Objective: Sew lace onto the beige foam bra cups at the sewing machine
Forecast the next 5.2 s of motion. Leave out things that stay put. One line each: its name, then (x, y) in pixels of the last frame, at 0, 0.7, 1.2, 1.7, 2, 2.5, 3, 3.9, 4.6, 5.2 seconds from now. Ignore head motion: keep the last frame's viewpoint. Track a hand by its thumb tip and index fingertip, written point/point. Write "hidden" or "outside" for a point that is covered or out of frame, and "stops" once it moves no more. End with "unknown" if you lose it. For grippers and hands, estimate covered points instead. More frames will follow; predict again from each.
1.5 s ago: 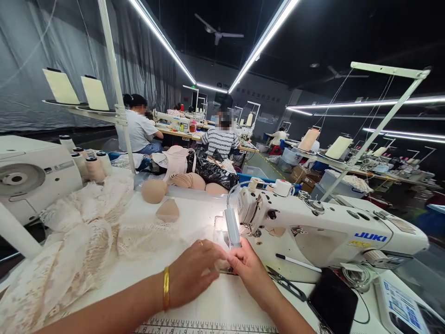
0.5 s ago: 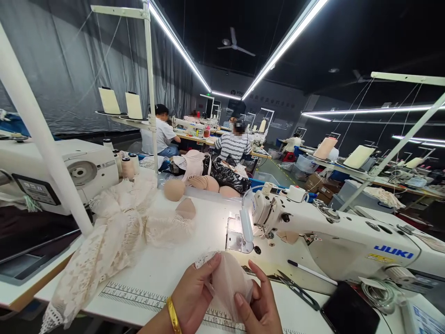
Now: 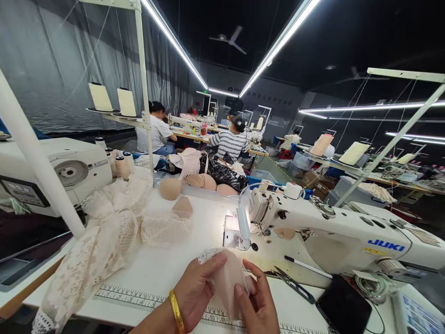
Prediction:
lace-covered beige bra cup: (228, 278) (250, 283) (243, 266) (243, 264) (244, 262) (242, 256) (239, 254) (246, 250) (237, 246) (240, 248)
left hand: (227, 251)/(229, 254) (227, 307)/(230, 313) (228, 273)/(225, 272) (230, 268)/(228, 269) (232, 268)/(227, 268) (229, 254)/(227, 255) (226, 245)/(225, 252) (237, 240)/(235, 248) (229, 258)/(234, 257) (224, 248)/(231, 248)
right hand: (244, 278)/(245, 261) (249, 261)/(242, 271) (254, 255)/(242, 255) (256, 255)/(246, 255) (257, 254)/(247, 256) (256, 253)/(245, 253) (254, 257)/(251, 266) (261, 246)/(252, 243) (246, 257)/(240, 243) (259, 253)/(243, 249)

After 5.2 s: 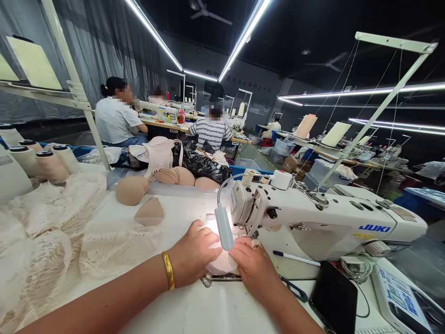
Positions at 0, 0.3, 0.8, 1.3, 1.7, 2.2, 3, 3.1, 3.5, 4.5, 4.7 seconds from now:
lace-covered beige bra cup: (222, 262) (227, 262) (228, 262) (229, 261) (230, 260) (218, 242) (210, 222) (208, 222) (210, 228) stops
cream lace piece: (120, 250) (120, 250) (120, 250) (120, 250) (120, 250) (120, 250) (120, 250) (120, 250) (119, 254) (149, 299) (137, 277)
right hand: (247, 259)/(227, 257) (247, 257)/(227, 242) (246, 257)/(226, 244) (246, 247)/(237, 241) (246, 246)/(238, 242) (244, 262)/(234, 269) (241, 255)/(231, 256) (241, 256)/(230, 256) unknown

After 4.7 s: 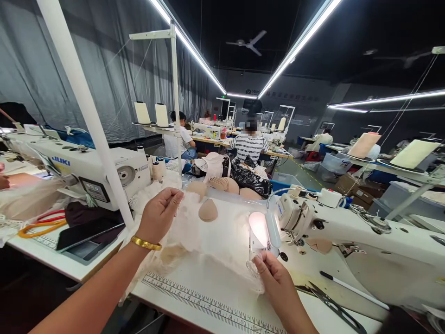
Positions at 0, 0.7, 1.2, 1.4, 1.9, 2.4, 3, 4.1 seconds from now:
cream lace piece: (212, 243) (213, 259) (235, 282) (239, 281) (240, 276) (243, 293) (247, 293) (238, 272)
beige foam bra cup: (208, 211) (208, 211) (208, 211) (208, 208) (220, 213) (245, 264) (240, 268) (198, 213)
left hand: (184, 194)/(183, 200) (208, 216)/(195, 225) (235, 248)/(223, 255) (220, 225)/(220, 219) (217, 208)/(217, 210) (259, 273)/(259, 247) (242, 258)/(238, 244) (218, 188)/(214, 183)
right hand: (256, 255)/(259, 272) (243, 231)/(215, 235) (262, 256)/(256, 272) (260, 251)/(259, 266) (263, 251)/(259, 263) (259, 271)/(258, 266) (262, 258)/(261, 251) (265, 252)/(257, 258)

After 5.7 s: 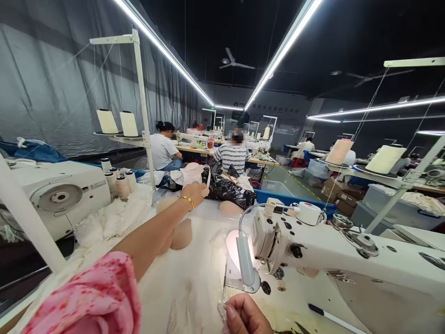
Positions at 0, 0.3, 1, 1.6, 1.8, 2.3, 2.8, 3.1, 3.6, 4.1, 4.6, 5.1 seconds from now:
cream lace piece: hidden hidden (198, 316) outside outside (207, 264) (230, 262) (231, 263) (230, 261) (226, 248) (226, 244) (226, 242)
stack of beige foam cups: (202, 185) (201, 233) stops
beige foam bra cup: hidden hidden (190, 222) outside outside (213, 281) (240, 292) (241, 294) (242, 292) (241, 277) (240, 269) (241, 267)
left hand: (209, 197)/(207, 190) (199, 246)/(216, 229) (203, 218)/(202, 213) (200, 316)/(198, 314) outside/(234, 296) (199, 300)/(198, 306) (226, 294)/(227, 304) (223, 293)/(229, 301) (239, 297)/(234, 301) (241, 288)/(238, 288) (241, 282)/(240, 283) (235, 272)/(237, 282)

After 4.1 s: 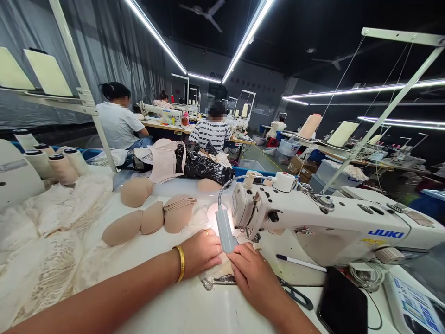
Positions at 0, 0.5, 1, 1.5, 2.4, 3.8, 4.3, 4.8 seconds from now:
cream lace piece: (204, 225) (204, 222) (204, 220) (204, 243) (189, 308) (203, 296) (199, 290) (217, 307)
beige foam bra cup: (220, 249) (219, 242) (220, 239) (210, 261) (201, 325) (216, 307) (210, 306) (224, 280)
left hand: (220, 258)/(217, 259) (220, 253)/(218, 254) (213, 246)/(216, 253) (204, 267)/(217, 269) (187, 313)/(199, 280) (205, 290)/(213, 274) (205, 290)/(216, 294) (191, 289)/(203, 301)
right hand: (238, 263)/(227, 262) (239, 263)/(229, 265) (238, 262)/(228, 261) (223, 265)/(221, 253) (214, 321)/(223, 267) (224, 306)/(232, 264) (219, 333)/(229, 271) (236, 259)/(226, 268)

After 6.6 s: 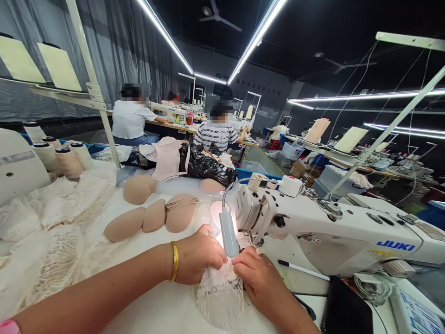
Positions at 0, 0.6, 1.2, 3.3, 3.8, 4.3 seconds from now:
cream lace piece: (221, 289) (224, 273) (226, 269) (225, 252) (225, 253) (226, 256)
beige foam bra cup: (224, 269) (225, 260) (226, 261) (231, 262) stops
right hand: (249, 268)/(237, 277) (254, 258)/(240, 252) (255, 260)/(243, 264) (248, 250)/(241, 249) (248, 248)/(241, 246) (245, 253)/(240, 250)

